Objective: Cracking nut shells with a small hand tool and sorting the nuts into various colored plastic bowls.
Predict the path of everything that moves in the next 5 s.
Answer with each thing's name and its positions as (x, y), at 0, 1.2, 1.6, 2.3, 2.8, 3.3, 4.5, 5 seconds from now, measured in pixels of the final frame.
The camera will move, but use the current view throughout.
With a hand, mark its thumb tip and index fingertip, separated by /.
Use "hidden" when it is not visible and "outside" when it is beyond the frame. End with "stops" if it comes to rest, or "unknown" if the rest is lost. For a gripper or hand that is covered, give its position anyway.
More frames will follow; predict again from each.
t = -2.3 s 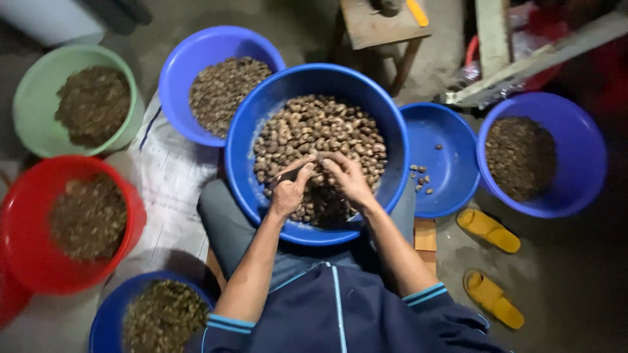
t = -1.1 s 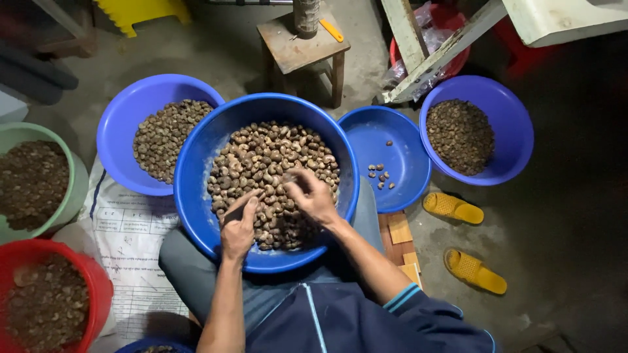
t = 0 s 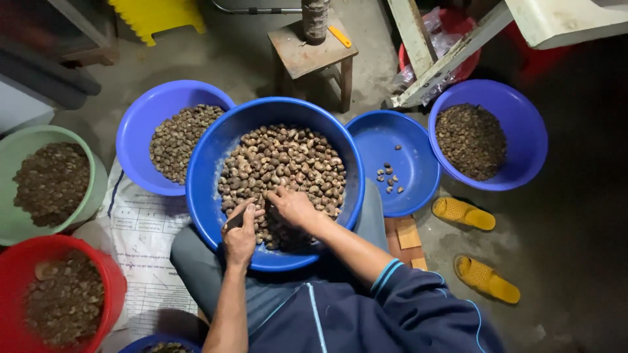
small dark-handled knife: (237, 220) (244, 215) (243, 219) (232, 227) (238, 224) (242, 220) (252, 214) (243, 213)
brown cashew nut: hidden (272, 198) (271, 197) (393, 190) hidden hidden hidden hidden
left hand: (251, 206)/(255, 200) (262, 202)/(265, 195) (261, 203)/(266, 198) (252, 213)/(256, 207) (253, 210)/(258, 204) (257, 208)/(261, 200) (273, 201)/(276, 195) (268, 200)/(272, 195)
right hand: (277, 203)/(271, 193) (279, 199)/(275, 190) (279, 201)/(275, 191) (396, 181)/(399, 180) (312, 168)/(306, 161) (295, 196)/(280, 189) (286, 200)/(284, 187) (283, 205)/(283, 191)

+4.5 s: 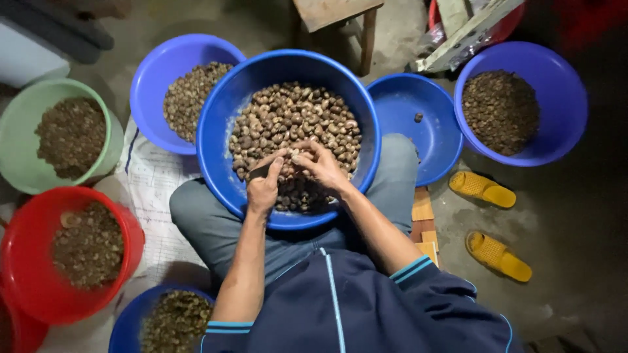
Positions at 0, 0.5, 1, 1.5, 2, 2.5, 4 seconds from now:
small dark-handled knife: (261, 171) (252, 168) (211, 167) (234, 170) (239, 171) (260, 165) (251, 162)
brown cashew nut: (293, 155) (288, 155) (415, 130) hidden hidden hidden hidden
brown cashew nut: hidden hidden hidden hidden hidden (286, 151) (410, 114)
left hand: (282, 158)/(286, 153) (277, 156)/(282, 152) (228, 152)/(234, 147) (249, 157)/(253, 153) (253, 157)/(259, 152) (279, 152)/(282, 145) (269, 150)/(275, 147)
right hand: (297, 160)/(296, 147) (293, 163)/(293, 149) (415, 127)/(422, 129) (414, 125)/(423, 120) (291, 140)/(282, 131) (288, 161)/(286, 151) (407, 111)/(412, 105)

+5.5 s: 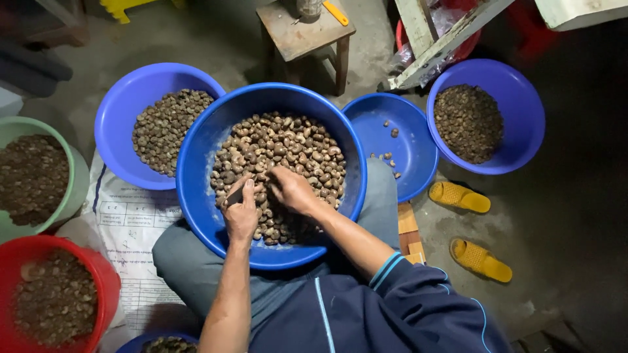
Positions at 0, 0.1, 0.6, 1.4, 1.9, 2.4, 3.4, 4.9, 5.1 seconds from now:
left hand: (250, 181)/(252, 176) (252, 180)/(254, 175) (261, 182)/(264, 175) (251, 182)/(256, 175) (251, 182)/(256, 175) (252, 184)/(256, 178) (262, 186)/(265, 180) (251, 187)/(251, 180) (256, 184)/(255, 177)
right hand: (271, 186)/(270, 175) (271, 178)/(271, 170) (271, 182)/(269, 170) (269, 180)/(263, 168) (269, 184)/(264, 167) (268, 182)/(263, 166) (269, 190)/(266, 171) (299, 158)/(289, 145) (302, 164)/(294, 153)

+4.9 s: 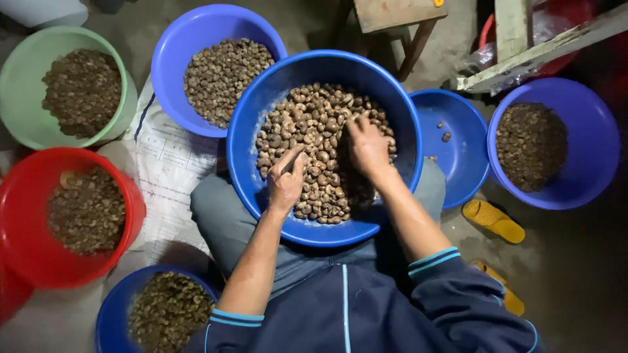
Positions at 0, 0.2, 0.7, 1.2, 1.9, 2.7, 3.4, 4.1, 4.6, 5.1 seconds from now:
brown cashew nut: hidden hidden (320, 150) (323, 153) (319, 153) (322, 155) (460, 142) hidden hidden hidden
left hand: (304, 156)/(305, 149) (310, 154)/(310, 147) (318, 153)/(320, 146) (318, 154)/(323, 149) (314, 154)/(319, 148) (309, 151)/(315, 144) (304, 153)/(307, 148) (304, 152)/(307, 147) (310, 154)/(315, 149) (318, 155)/(323, 151)
right hand: (355, 138)/(349, 123) (356, 146)/(351, 133) (325, 151)/(325, 146) (322, 157)/(323, 143) (320, 162)/(323, 146) (328, 154)/(320, 152) (465, 140)/(468, 138) (322, 167)/(318, 161) (321, 161)/(326, 151) (325, 156)/(323, 144)

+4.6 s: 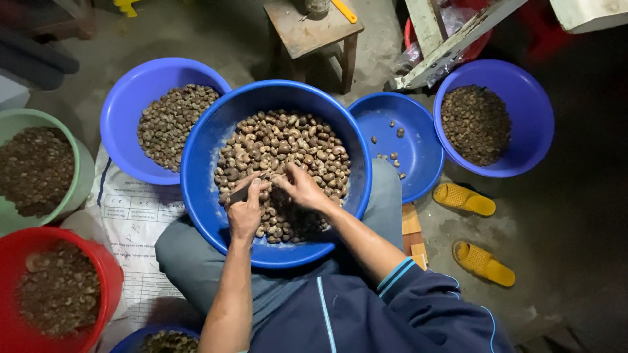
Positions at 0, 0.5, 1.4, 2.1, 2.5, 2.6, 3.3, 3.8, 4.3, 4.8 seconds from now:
small dark-handled knife: (240, 194) (245, 195) (240, 196) (239, 195) (239, 195) (242, 195) (237, 195) (232, 195) (226, 186) (219, 189)
brown cashew nut: (276, 179) (272, 179) (272, 178) (268, 178) (269, 178) (269, 177) (268, 177) (373, 128) hidden hidden
left hand: (259, 181)/(263, 175) (265, 181)/(270, 175) (258, 180)/(262, 173) (261, 180)/(265, 175) (261, 181)/(265, 175) (264, 181)/(267, 176) (259, 182)/(263, 176) (252, 181)/(255, 175) (241, 177)/(245, 177) (231, 178)/(239, 175)
right hand: (276, 184)/(280, 174) (278, 178)/(274, 168) (277, 181)/(273, 167) (273, 184)/(269, 168) (271, 185)/(268, 168) (271, 185)/(269, 167) (275, 177)/(270, 174) (371, 128)/(368, 121) (369, 134)/(373, 120) (276, 192)/(264, 187)

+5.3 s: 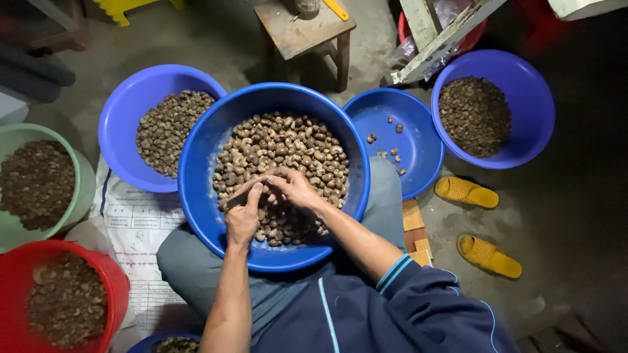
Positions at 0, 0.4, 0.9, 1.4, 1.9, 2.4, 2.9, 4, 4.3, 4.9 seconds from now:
brown cashew nut: (265, 183) (265, 180) (264, 182) (265, 181) (263, 181) (267, 184) (334, 132) hidden hidden hidden
right hand: (271, 178)/(268, 174) (270, 182)/(266, 172) (267, 183)/(262, 173) (270, 180)/(263, 171) (268, 182)/(263, 170) (267, 191)/(267, 178) (331, 139)/(333, 126) (276, 187)/(266, 180) (273, 181)/(272, 174) (269, 181)/(267, 170)

